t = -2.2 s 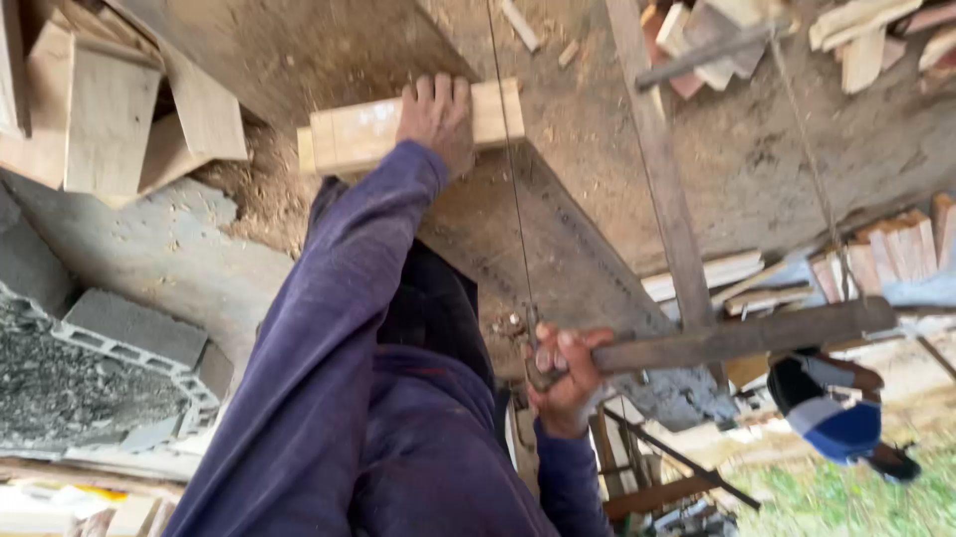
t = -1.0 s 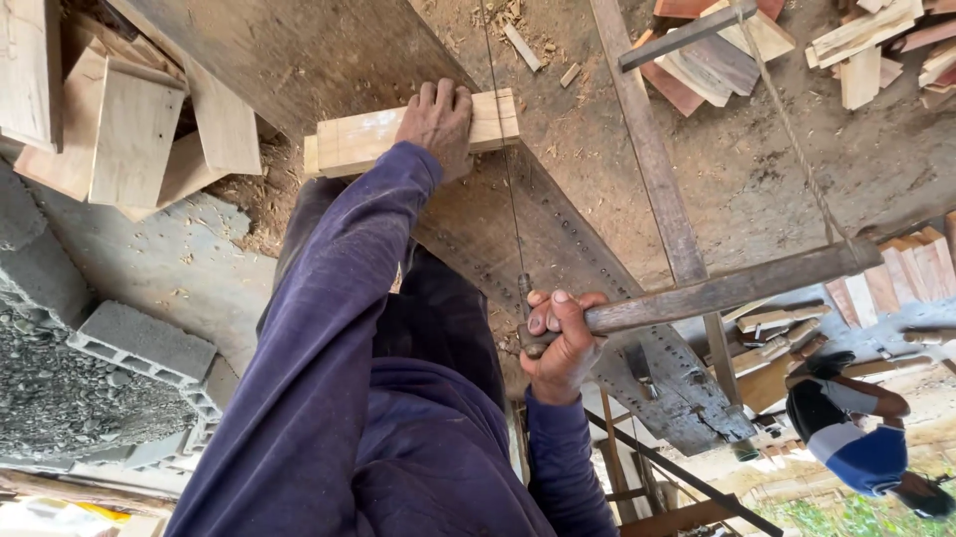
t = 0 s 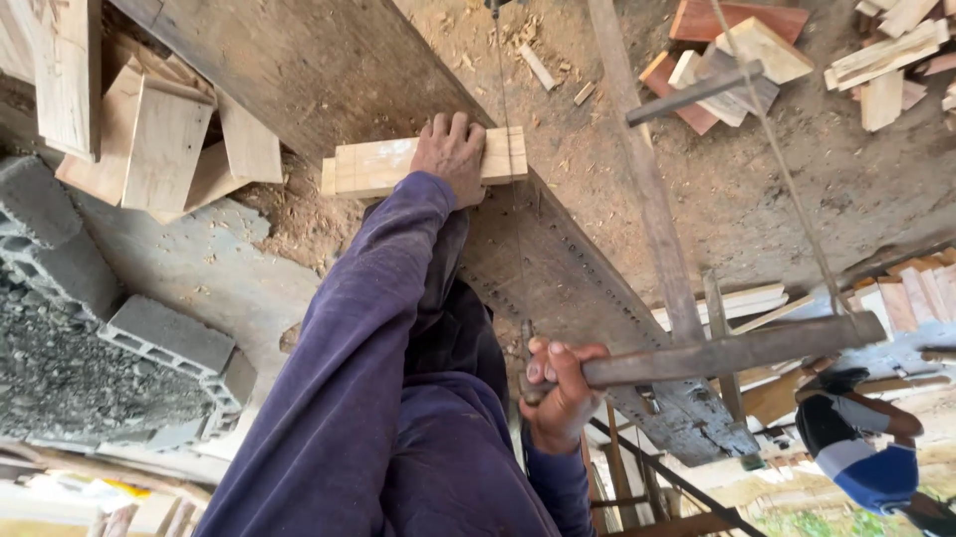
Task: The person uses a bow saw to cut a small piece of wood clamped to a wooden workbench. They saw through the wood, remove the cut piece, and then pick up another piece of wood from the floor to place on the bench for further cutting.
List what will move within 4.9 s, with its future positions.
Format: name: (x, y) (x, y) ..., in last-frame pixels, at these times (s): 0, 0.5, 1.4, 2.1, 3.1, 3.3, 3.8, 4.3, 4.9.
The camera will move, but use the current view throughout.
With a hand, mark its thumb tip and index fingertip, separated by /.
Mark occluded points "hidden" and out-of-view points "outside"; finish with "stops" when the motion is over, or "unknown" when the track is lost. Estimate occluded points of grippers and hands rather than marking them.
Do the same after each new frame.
wooden-framed bow saw: (645, 176) (641, 117) (649, 177) (635, 115) (641, 134) (635, 113) (632, 113) (629, 125) (690, 142)
pale wood block with white mark: (424, 163) (425, 168) (421, 163) (416, 160) (413, 152) (411, 150) (407, 152) (404, 152) (405, 139)
left hand: (474, 179)/(474, 133) (475, 182)/(475, 133) (470, 171)/(472, 125) (465, 171)/(464, 123) (468, 167)/(464, 116) (466, 168)/(463, 112) (461, 171)/(458, 113) (456, 168)/(452, 116) (460, 160)/(456, 104)
right hand: (558, 347)/(574, 356) (545, 230)/(561, 241) (566, 359)/(584, 367) (543, 232)/(559, 243) (545, 268)/(558, 278) (535, 237)/(552, 244) (535, 243)/(554, 257) (530, 246)/(546, 252) (583, 296)/(596, 312)

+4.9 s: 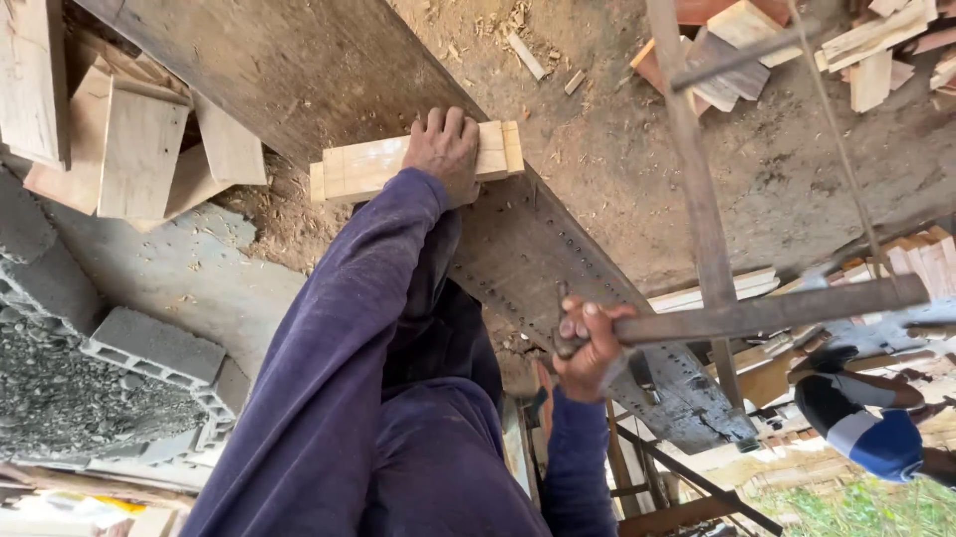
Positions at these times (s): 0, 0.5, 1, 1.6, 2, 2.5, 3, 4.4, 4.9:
wooden-framed bow saw: (690, 157) (675, 228) (667, 238) (689, 216) (671, 180) (639, 151) (624, 161) (636, 170) (646, 179)
pale wood block with white mark: (417, 161) (414, 156) (438, 149) (435, 155) (433, 174) (441, 194) (441, 199) (439, 171) (438, 169)
left hand: (470, 179)/(465, 127) (471, 181)/(462, 125) (487, 166)/(482, 105) (474, 160)/(478, 132) (488, 182)/(493, 127) (506, 161)/(492, 153) (507, 169)/(491, 163) (502, 187)/(493, 145) (498, 182)/(487, 142)
right hand: (593, 306)/(606, 321) (584, 363)/(600, 370) (581, 388)/(595, 392) (591, 364)/(608, 369) (576, 345)/(595, 349) (572, 310)/(586, 316) (587, 318)/(588, 325) (581, 349)/(585, 361) (595, 352)/(594, 363)

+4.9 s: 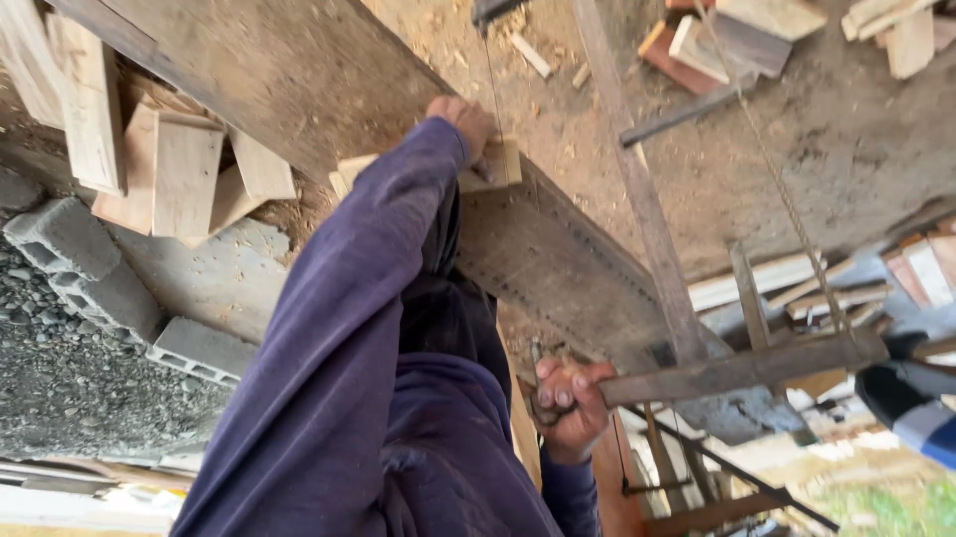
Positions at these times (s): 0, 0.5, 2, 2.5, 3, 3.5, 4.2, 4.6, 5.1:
wooden-framed bow saw: (638, 179) (633, 134) (615, 137) (625, 150) (618, 150) (605, 148) (613, 154) (604, 132) (593, 93)
left hand: (488, 184)/(477, 141) (492, 163)/(486, 145) (496, 161)/(485, 163) (494, 157)/(484, 156) (406, 138)/(372, 106) (403, 158)/(349, 106) (403, 152)/(348, 100) stops
right hand: (584, 372)/(584, 384) (574, 298)/(579, 307) (562, 285)/(564, 298) (584, 347)/(588, 355) (573, 283)/(569, 295) (554, 291)/(559, 301) (566, 314)/(570, 329) (562, 256)/(559, 274) (560, 216)/(560, 235)

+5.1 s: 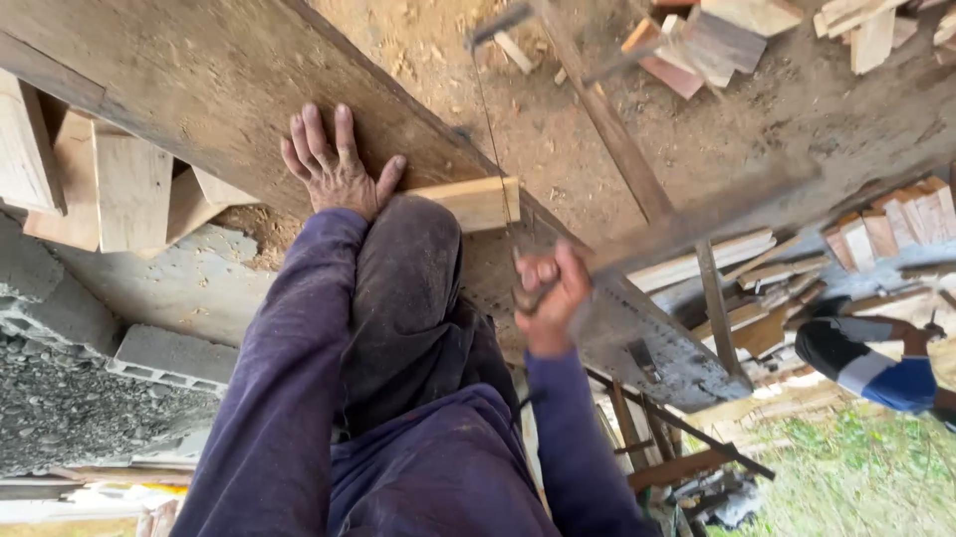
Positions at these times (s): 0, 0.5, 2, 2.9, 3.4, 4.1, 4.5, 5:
wooden-framed bow saw: (605, 119) (616, 138) (707, 281) (728, 354) (716, 361) (634, 298) (676, 278) (629, 307)
pale wood block with white mark: (441, 207) (441, 207) (441, 207) (441, 207) (441, 207) (441, 207) (441, 207) (431, 170)
left hand: (402, 165)/(342, 110) (402, 164)/(344, 110) (384, 172)/(352, 103) (366, 298)/(349, 273) (311, 346)/(294, 328) (319, 334)/(328, 321) (318, 252)/(290, 223) (364, 213)/(328, 150)
right hand: (566, 247)/(565, 268) (571, 249)/(568, 270) (618, 463)/(629, 466) (617, 478)/(626, 487) (599, 428)/(605, 429) (549, 399)/(558, 397) (571, 406)/(579, 404) (549, 446)/(570, 436)

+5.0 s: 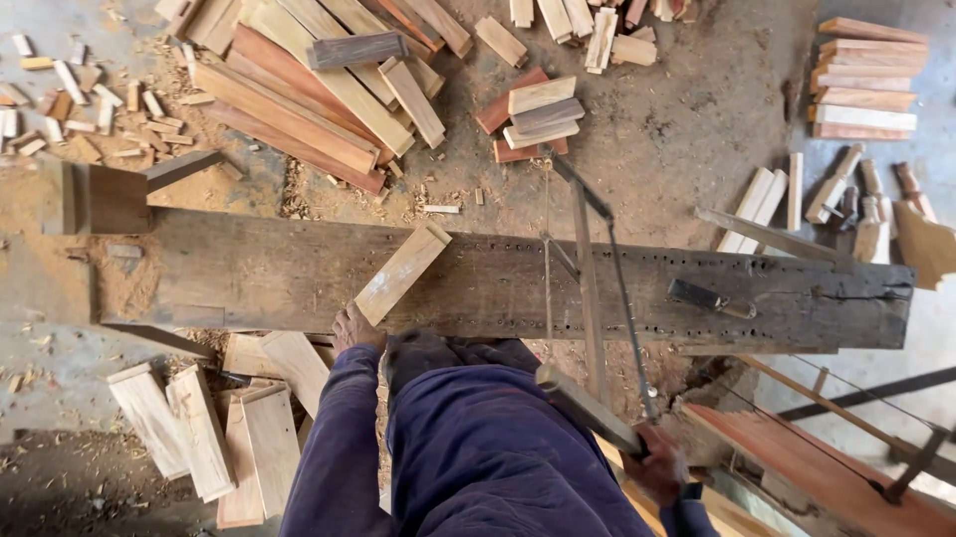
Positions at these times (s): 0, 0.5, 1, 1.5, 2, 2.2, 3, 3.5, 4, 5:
wooden-framed bow saw: (589, 291) (568, 298) (599, 287) (594, 289) (584, 279) (578, 256) (478, 252) (396, 269) (395, 226) (418, 329)
pale wood block with white mark: (400, 274) (404, 271) (435, 202) (397, 78) stops
left hand: (383, 329)/(349, 302) (376, 306)/(355, 289) (422, 253)/(396, 235) (414, 160)/(359, 113) (410, 408)/(396, 411) (422, 430)/(406, 430) (379, 397)/(365, 400) (391, 429)/(395, 424) (423, 424)/(423, 424) unknown
right hand: (623, 451)/(634, 430) (597, 468)/(604, 449) (602, 448)/(599, 424) (621, 434)/(605, 418) (616, 411)/(623, 397) (616, 379)/(628, 375) (527, 354)/(541, 345) (455, 339)/(467, 314) (449, 274)/(449, 233) (599, 113)/(599, 103)

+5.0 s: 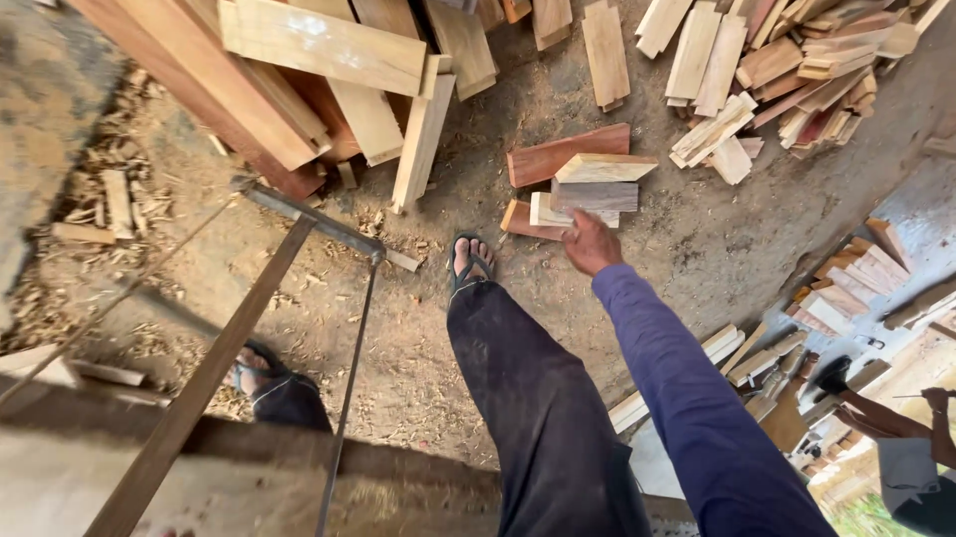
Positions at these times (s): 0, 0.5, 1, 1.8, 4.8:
thin tan wooden board: (605, 169) (588, 152) (592, 181) outside outside
right hand: (567, 232)/(568, 213) (571, 169)/(558, 134) (607, 214)/(614, 195) outside/(364, 489) unknown

